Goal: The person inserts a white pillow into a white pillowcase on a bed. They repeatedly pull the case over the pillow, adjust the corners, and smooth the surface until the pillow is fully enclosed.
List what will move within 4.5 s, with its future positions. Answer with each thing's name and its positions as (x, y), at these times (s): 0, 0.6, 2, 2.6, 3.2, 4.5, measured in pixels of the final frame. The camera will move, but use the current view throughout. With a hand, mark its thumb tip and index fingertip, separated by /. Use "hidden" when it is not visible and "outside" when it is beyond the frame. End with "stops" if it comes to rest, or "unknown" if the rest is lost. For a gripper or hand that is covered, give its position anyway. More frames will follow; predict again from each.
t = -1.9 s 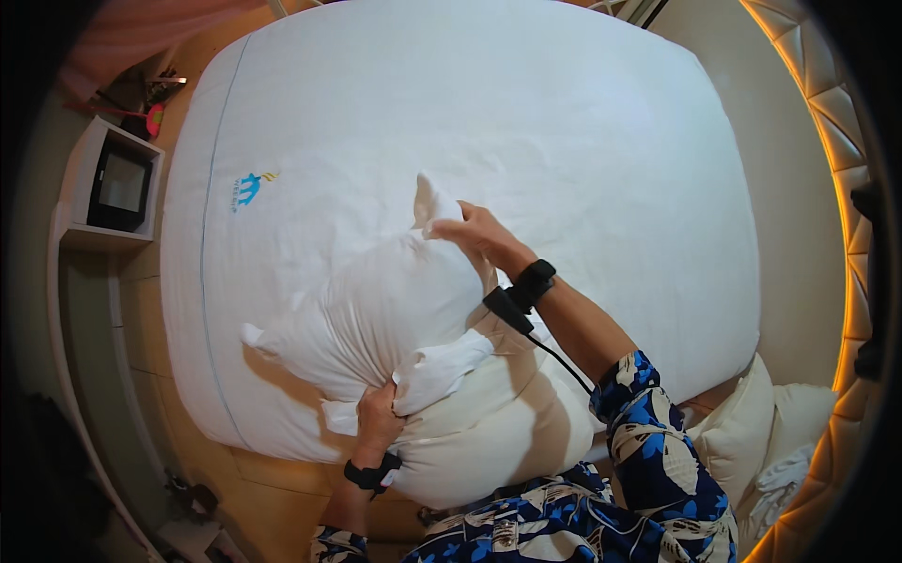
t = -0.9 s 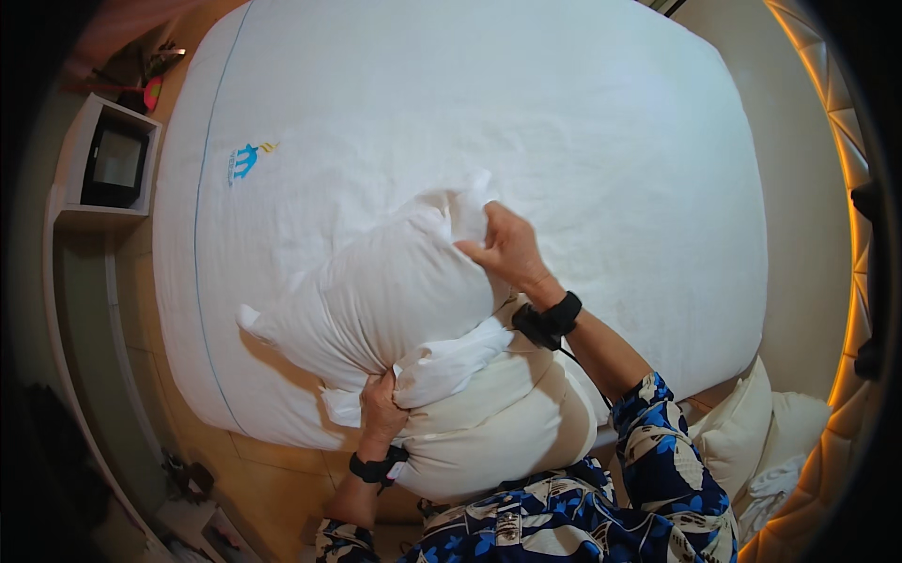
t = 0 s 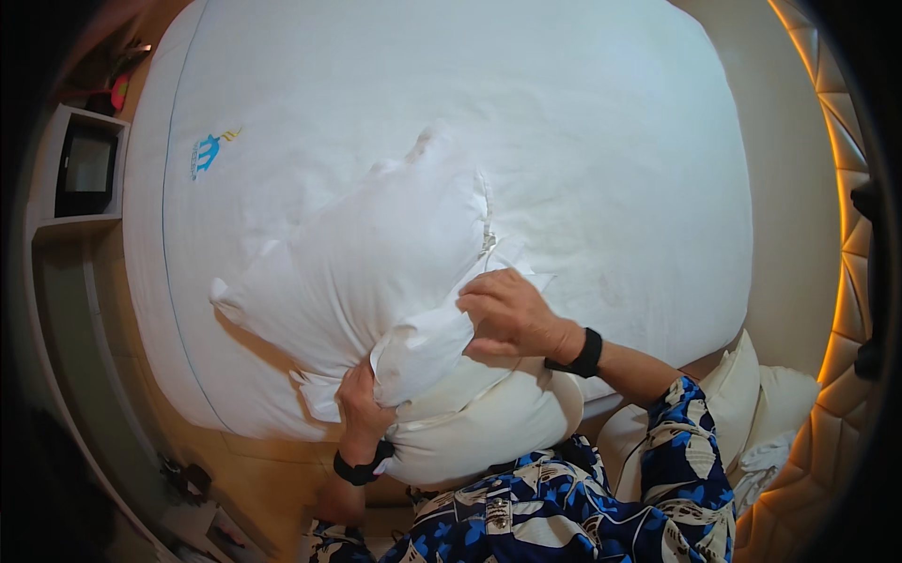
cream pillow: (472, 394) (455, 428) (449, 418) (474, 438) (497, 426) (460, 353)
white pillowcase: (378, 270) (372, 304) (366, 306) (371, 300) (397, 289) (297, 252)
left hand: (398, 386)/(386, 361) (369, 399)/(369, 384) (351, 403)/(338, 392) (387, 431)/(375, 413) (433, 431)/(420, 404) (377, 391)/(371, 373)
right hand: (476, 322)/(474, 301) (514, 350)/(512, 344) (508, 331)/(497, 319) (503, 366)/(500, 362) (524, 346)/(528, 321) (426, 446)/(439, 433)

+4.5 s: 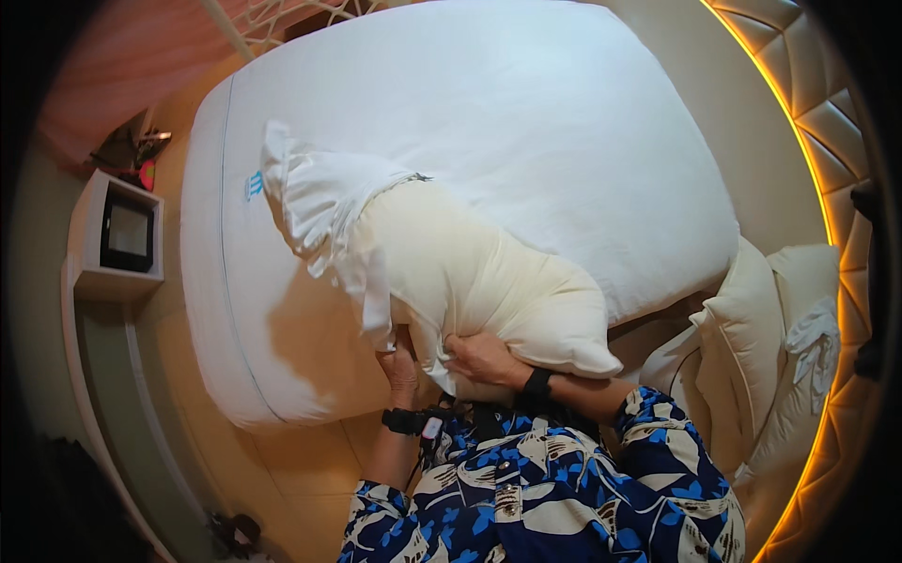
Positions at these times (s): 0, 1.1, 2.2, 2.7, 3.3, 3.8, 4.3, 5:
cream pillow: (458, 274) (420, 295) (481, 345) (472, 336) (466, 332) (492, 327) (494, 340) (507, 361)
white pillowcase: (331, 211) (303, 265) (345, 284) (341, 278) (335, 282) (349, 287) (367, 296) (380, 270)
left hand: (399, 325)/(395, 318) (378, 400)/(372, 387) (441, 374)/(410, 354) (420, 359)/(412, 355) (415, 359)/(417, 359) (467, 362)/(468, 360) (452, 411)/(439, 408) (402, 413)/(403, 400)
right hand: (446, 362)/(455, 348) (429, 378)/(429, 371) (454, 234)/(437, 219) (428, 240)/(430, 235) (426, 268)/(427, 261) (424, 228)/(424, 222) (469, 249)/(466, 244) (499, 284)/(491, 282)

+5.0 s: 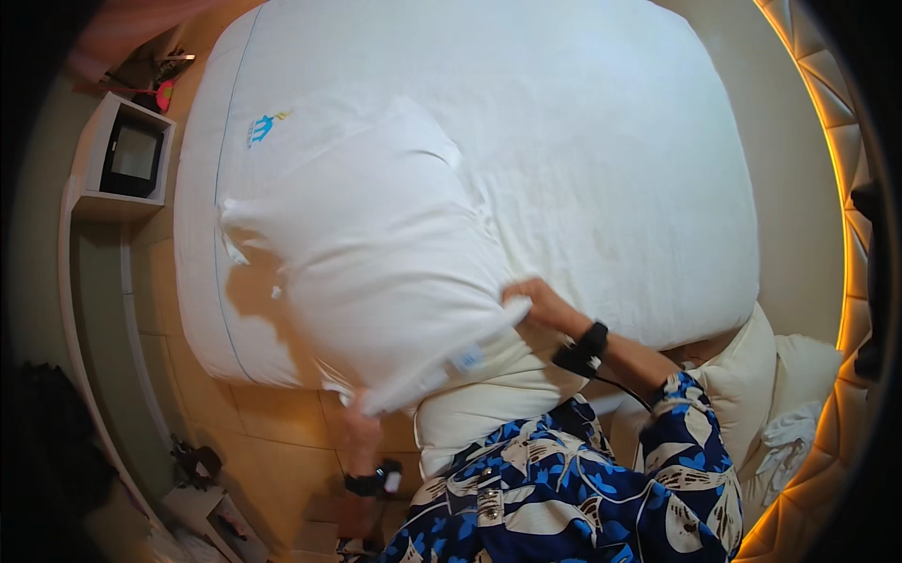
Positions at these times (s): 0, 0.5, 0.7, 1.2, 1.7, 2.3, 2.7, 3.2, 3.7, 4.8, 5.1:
cream pillow: (493, 383) (500, 381) (484, 386) (490, 394) (494, 398) (494, 389) (494, 381) (526, 336) (532, 336) (549, 352) (552, 340)
white pillowcase: (381, 253) (404, 251) (399, 247) (387, 267) (380, 265) (381, 270) (370, 276) (370, 278) (368, 285) (398, 288) (388, 288)
left hand: (375, 406)/(378, 393) (393, 403)/(390, 389) (377, 376)/(373, 361) (422, 405)/(410, 391) (421, 403)/(418, 390) (413, 402)/(414, 397) (420, 402)/(413, 397) (416, 405)/(412, 401) (239, 257)/(243, 262) (261, 230)/(257, 231) (244, 284)/(244, 284)
right hand: (507, 300)/(499, 296) (518, 308)/(517, 295) (521, 317)/(512, 302) (514, 312)/(504, 314) (518, 343)/(509, 340) (494, 331)/(484, 329) (500, 329)/(485, 327) (442, 389)/(433, 383) (462, 400)/(451, 397) (497, 430)/(471, 432) (492, 424)/(474, 416)

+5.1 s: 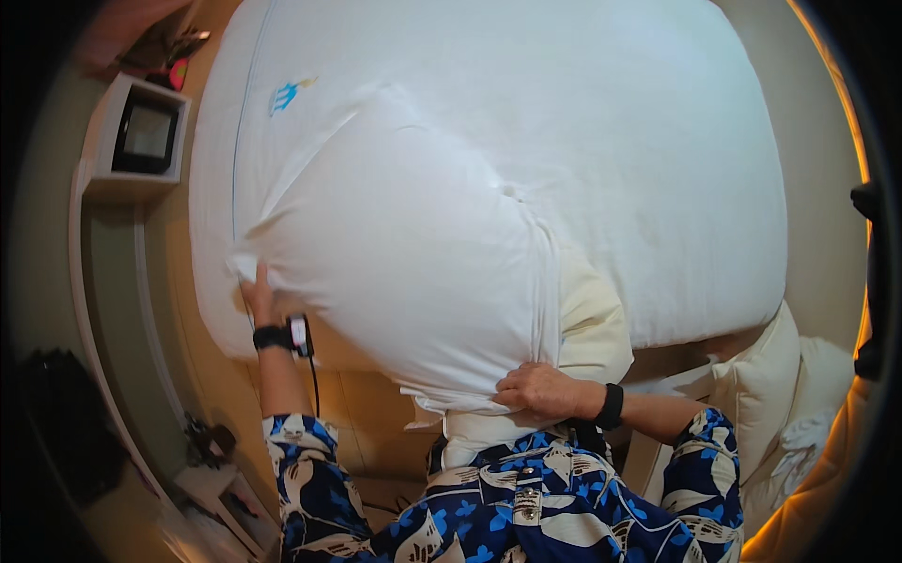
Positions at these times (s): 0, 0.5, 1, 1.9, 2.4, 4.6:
cream pillow: (585, 324) (563, 369) (566, 310) (695, 289) (565, 125) (447, 290)
white pillowcase: (416, 260) (414, 242) (428, 260) (379, 238) (381, 235) (432, 292)
left hand: (264, 253)/(264, 254) (280, 166)/(277, 163) (387, 109)/(354, 116) unknown
right hand: (517, 410)/(499, 400) (537, 238)/(548, 249) (501, 283)/(490, 280) (662, 244)/(617, 232) (574, 203)/(558, 213) (583, 138)/(576, 148)

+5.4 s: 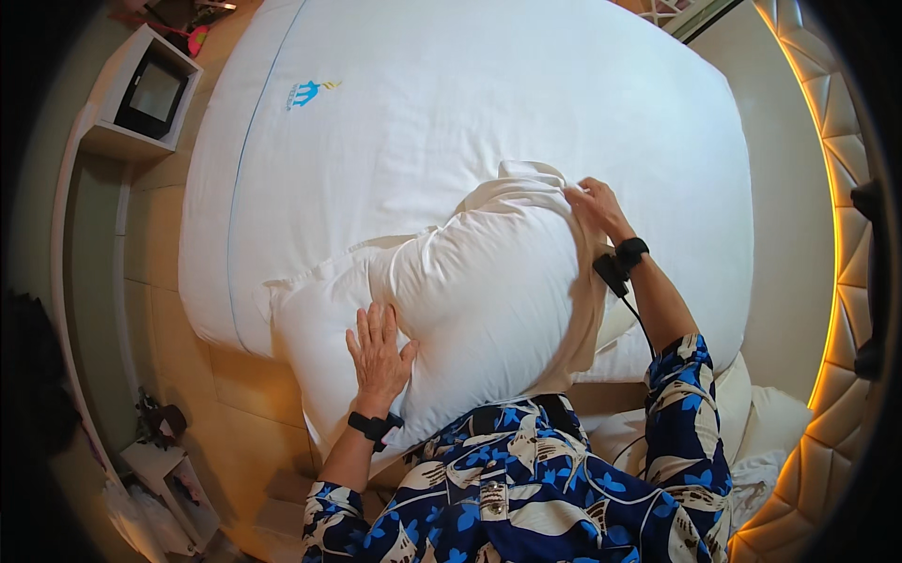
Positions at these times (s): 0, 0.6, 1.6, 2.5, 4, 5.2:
cream pillow: (451, 317) (451, 313) (458, 321) (488, 320) (421, 346) (568, 243)
white pillowcase: (437, 317) (437, 314) (449, 325) (476, 323) (404, 354) (383, 283)
left hand: (413, 344)/(388, 308) (425, 358)/(407, 328) (358, 345)/(333, 320) (423, 413)/(390, 371) (309, 453)/(287, 434) (356, 366)/(322, 324)
right hand: (565, 189)/(579, 198) (582, 173)/(590, 187) (532, 305)/(541, 267) (536, 378)/(553, 347) (586, 361)/(569, 349) (521, 385)/(529, 365)

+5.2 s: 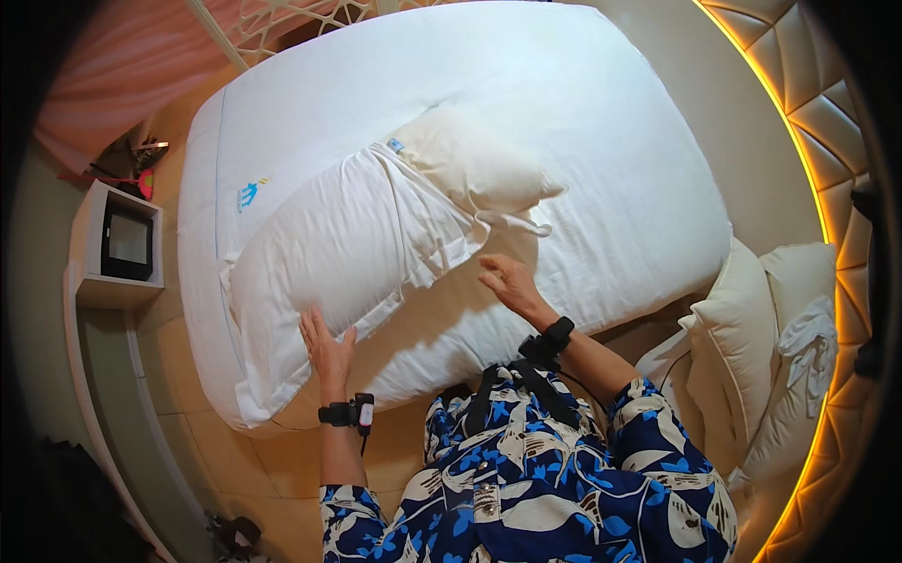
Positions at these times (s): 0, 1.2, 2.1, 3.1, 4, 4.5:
cream pillow: (458, 162) (452, 130) (472, 139) (489, 183) (482, 204) (482, 196)
white pillowcase: (345, 253) (361, 246) (349, 264) (403, 250) (410, 257) (383, 259)
left hand: (351, 332)/(312, 304) (371, 359)/(328, 339) (282, 386)/(272, 406) (421, 175)/(411, 157) (411, 156)/(416, 156) (429, 171)/(426, 181)
right hand: (480, 276)/(480, 260) (449, 140)/(449, 144) (419, 126)/(420, 138) (504, 267)/(509, 280) (524, 304)/(521, 293) (506, 261)/(501, 251)

